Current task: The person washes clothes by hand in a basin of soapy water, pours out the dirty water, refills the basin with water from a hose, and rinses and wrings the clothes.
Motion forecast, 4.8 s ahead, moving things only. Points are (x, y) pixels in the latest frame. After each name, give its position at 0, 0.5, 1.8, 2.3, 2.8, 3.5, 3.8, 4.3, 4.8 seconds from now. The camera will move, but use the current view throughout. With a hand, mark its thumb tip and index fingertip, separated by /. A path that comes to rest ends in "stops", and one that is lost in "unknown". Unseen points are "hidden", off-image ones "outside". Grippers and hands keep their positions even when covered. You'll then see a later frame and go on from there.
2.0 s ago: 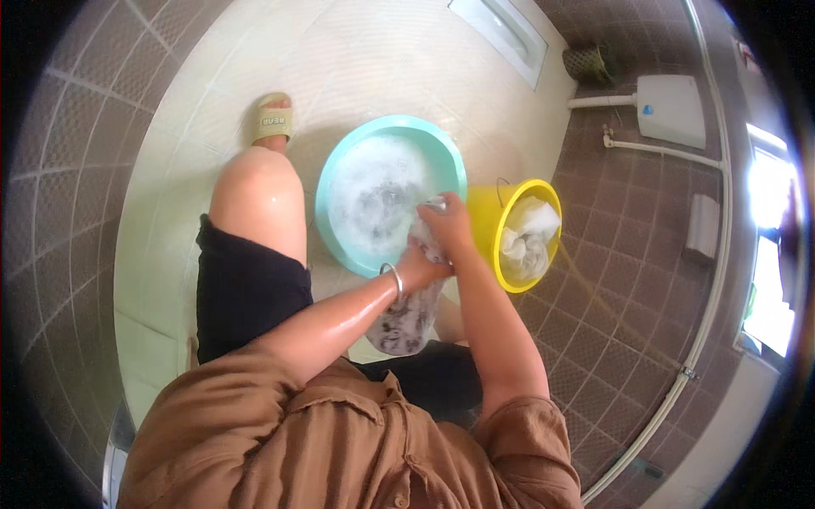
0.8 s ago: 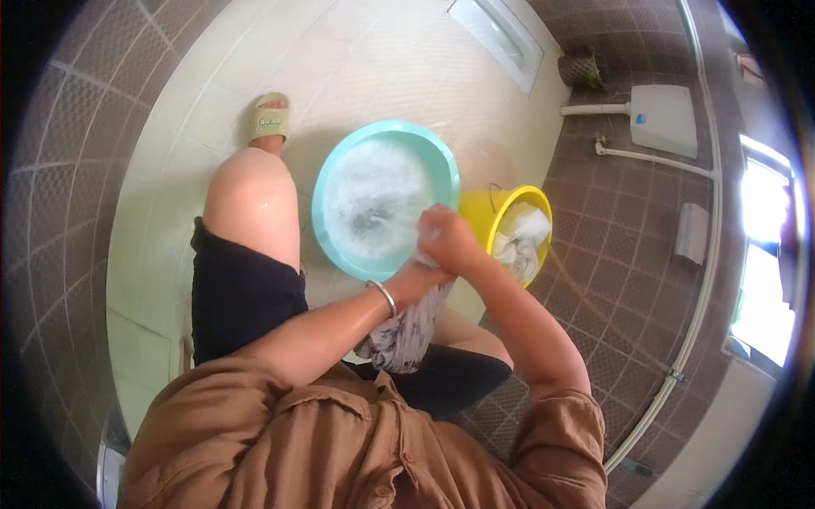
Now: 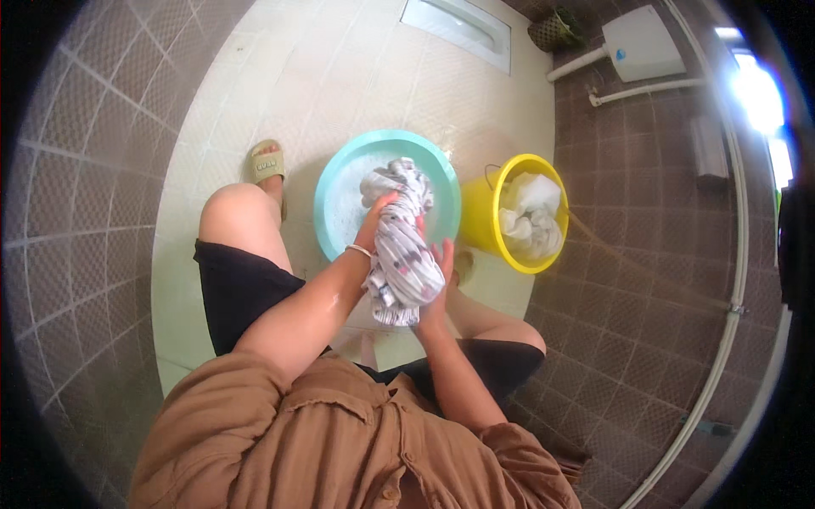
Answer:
gray patterned garment: (400, 244) (410, 262) (492, 318) (456, 306) (517, 169) (554, 213) (533, 220) stops
left hand: (395, 194)/(420, 212) (397, 250)/(406, 241) (445, 309)/(470, 287) (426, 318)/(447, 307) (484, 156)/(472, 138) (466, 210)/(467, 204) (450, 218)/(452, 213) (395, 315)/(404, 311) (370, 323)/(372, 318)
right hand: (409, 270)/(449, 241) (394, 306)/(367, 292) (423, 222)/(417, 225) (397, 245)/(398, 248) (523, 200)/(495, 179) (498, 226)/(514, 215) (492, 215)/(502, 215) (497, 213)/(497, 214) (382, 280)/(377, 279)

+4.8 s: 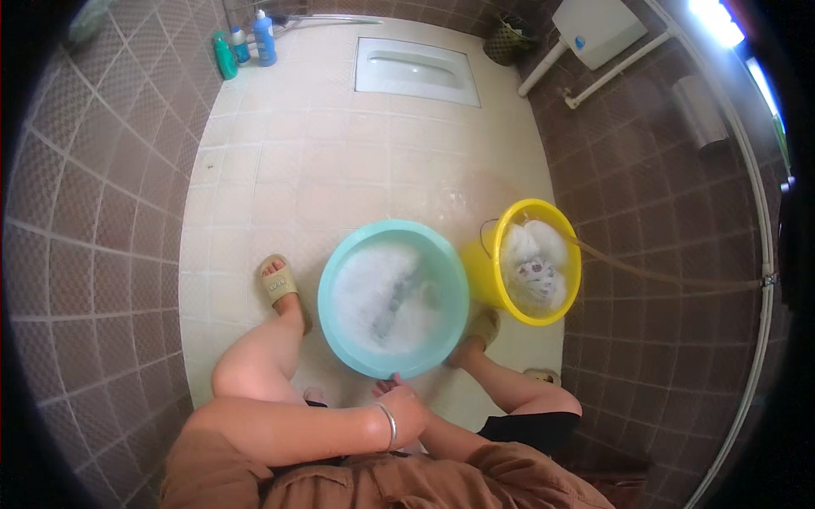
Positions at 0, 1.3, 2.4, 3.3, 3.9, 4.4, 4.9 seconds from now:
turquoise plastic basin: (393, 299) (430, 192) (488, 147) (398, 290) stops
left hand: (402, 422)/(404, 416) (408, 406)/(409, 403) (408, 394)/(410, 391) (402, 370)/(415, 354) (397, 405)/(402, 397) (401, 420)/(403, 415) (401, 425)/(405, 420)
right hand: (414, 364)/(410, 362) (444, 239)/(436, 238) (448, 109)/(460, 119) (510, 320)/(513, 308) (530, 288)/(524, 290) (501, 292)/(485, 295) (521, 277)/(509, 279)

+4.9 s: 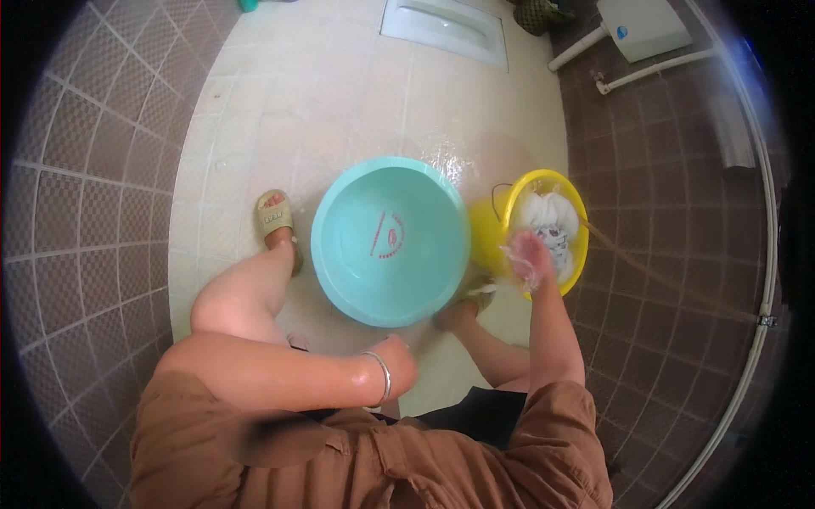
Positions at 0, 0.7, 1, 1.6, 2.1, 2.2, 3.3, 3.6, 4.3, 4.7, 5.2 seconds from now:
tan rubber hose: (662, 282) (662, 282) (662, 282) (662, 282) (665, 307) (642, 313) (603, 281) (603, 333) (590, 348) (586, 340) (573, 344)
left hand: (390, 381)/(394, 376) (392, 385)/(394, 379) (393, 387)/(397, 381) (398, 376)/(404, 370) (392, 334)/(401, 322) (397, 326)/(408, 313) (411, 295)/(417, 313) (426, 309)/(429, 326) (429, 331)/(436, 342) (414, 312)/(428, 319) (386, 308)/(388, 309)
right hand: (521, 239)/(508, 240) (524, 248)/(514, 245) (508, 195)/(488, 188) (547, 280)/(551, 268) (662, 310)/(667, 297) (640, 314)/(644, 303) (701, 330)/(716, 308) (768, 323)/(775, 310) (617, 312)/(624, 284) (428, 349)/(416, 323) (426, 350)/(400, 334)

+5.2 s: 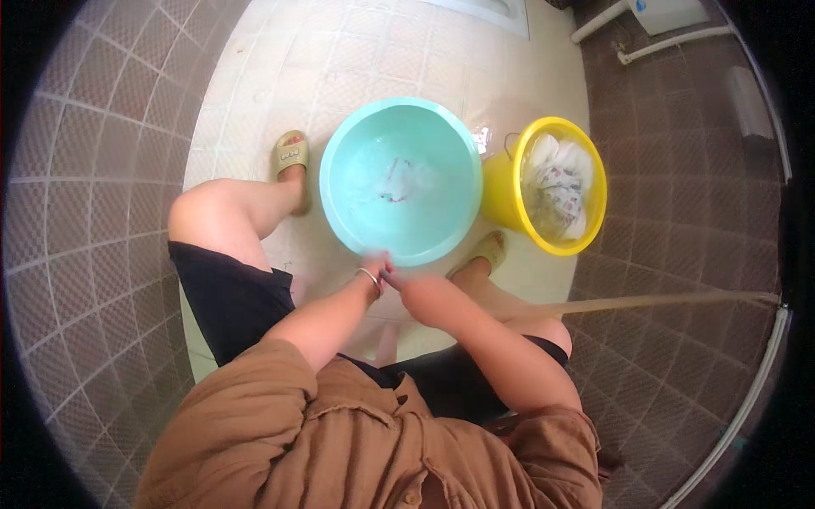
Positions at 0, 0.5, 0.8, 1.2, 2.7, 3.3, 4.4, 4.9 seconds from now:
gray patterned garment: (560, 195) (560, 195) (560, 195) (560, 195) (560, 195) (560, 195) (562, 191) (535, 204)
turquoise plastic basin: (400, 182) (402, 177) (416, 187) (412, 190) (429, 155) (415, 94) (401, 173) (401, 173)
tan rubber hose: (579, 307) (573, 281) (592, 276) (615, 293) (623, 293) (632, 292) (615, 294) (617, 272)
left hand: (387, 256)/(389, 258) (337, 210)/(328, 207) (357, 223)/(349, 224) (349, 219)/(344, 223) (439, 122)/(428, 112) (399, 71)/(382, 63) (533, 192)/(550, 177) (508, 205)/(508, 184)
right hand: (416, 292)/(390, 272) (397, 250)/(368, 222) (415, 212)/(410, 181) (471, 228)/(471, 218) (458, 264)/(453, 261) (468, 250)/(461, 248) (438, 298)/(436, 292) (431, 306)/(428, 304)

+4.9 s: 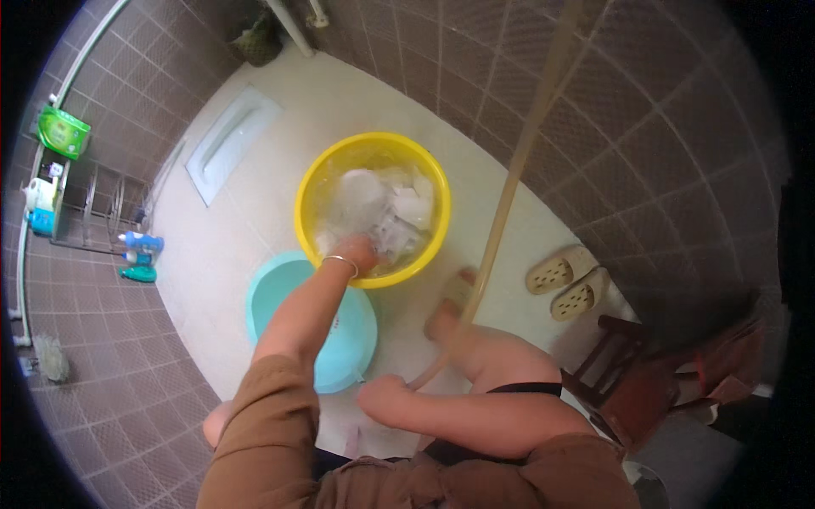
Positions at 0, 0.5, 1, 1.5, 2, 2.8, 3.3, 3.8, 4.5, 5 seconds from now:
gray patterned garment: (386, 238) (269, 285) (311, 326) (341, 320) stops
tan rubber hose: (516, 172) (499, 205) (496, 200) (516, 196) (512, 192) (526, 202) (481, 204) (474, 206) (504, 205) (527, 212)
white garment: (364, 196) (364, 196) (364, 196) (397, 213) (369, 265) (372, 244) (354, 257) (250, 336) (321, 335) (321, 335)
left hand: (381, 258)/(367, 242) (200, 272)/(200, 256) (267, 340)/(268, 330) (393, 244)/(390, 206) (391, 247)/(381, 251) (380, 263)/(380, 239) (321, 255)/(311, 262) (183, 333)/(186, 329) (359, 283)/(363, 271) (418, 264)/(412, 263)
right hand: (378, 405)/(379, 403) (367, 383)/(367, 381) (358, 388)/(356, 384) (372, 403)/(372, 400) (373, 410)/(371, 406) (356, 385)/(354, 370) (353, 397)/(350, 391) (344, 393)/(337, 383) (359, 394)/(358, 390) (369, 403)/(368, 397)

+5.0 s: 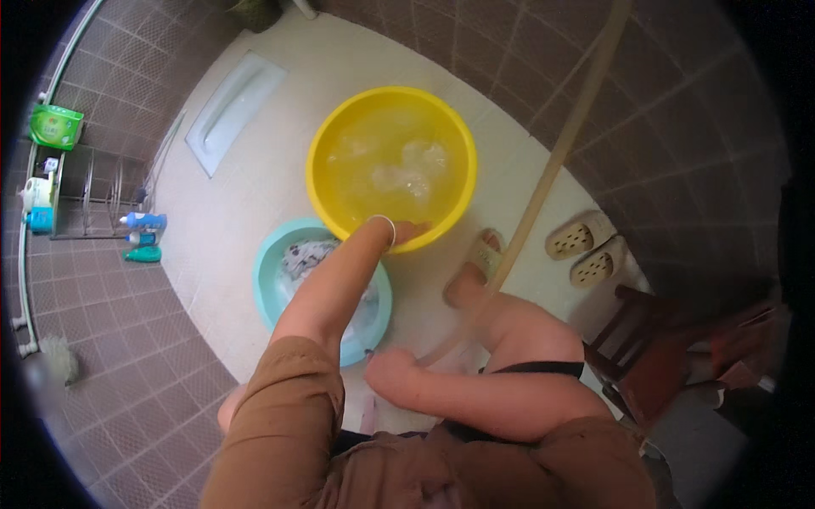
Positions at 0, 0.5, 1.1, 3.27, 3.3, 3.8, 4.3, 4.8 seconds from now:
tan rubber hose: (551, 172) (583, 154) (577, 141) (523, 169) (524, 175) (519, 185) (535, 184) (531, 180)
small beige cloth: (410, 172) (410, 172) (410, 172) (324, 269) (322, 273) (364, 280) (357, 298) (362, 313)
left hand: (436, 226)/(428, 225) (379, 228)/(379, 215) (457, 150)/(475, 129) (282, 273)/(291, 269) (280, 282)/(287, 276) (333, 325)/(341, 323) (342, 308)/(347, 307) (361, 279)/(358, 259)
right hand: (388, 376)/(387, 370) (409, 383)/(407, 379) (401, 352)/(394, 333) (369, 365)/(364, 349) (368, 364)/(362, 348) (363, 370)/(358, 359) (367, 371)/(362, 355) (375, 371)/(375, 361)

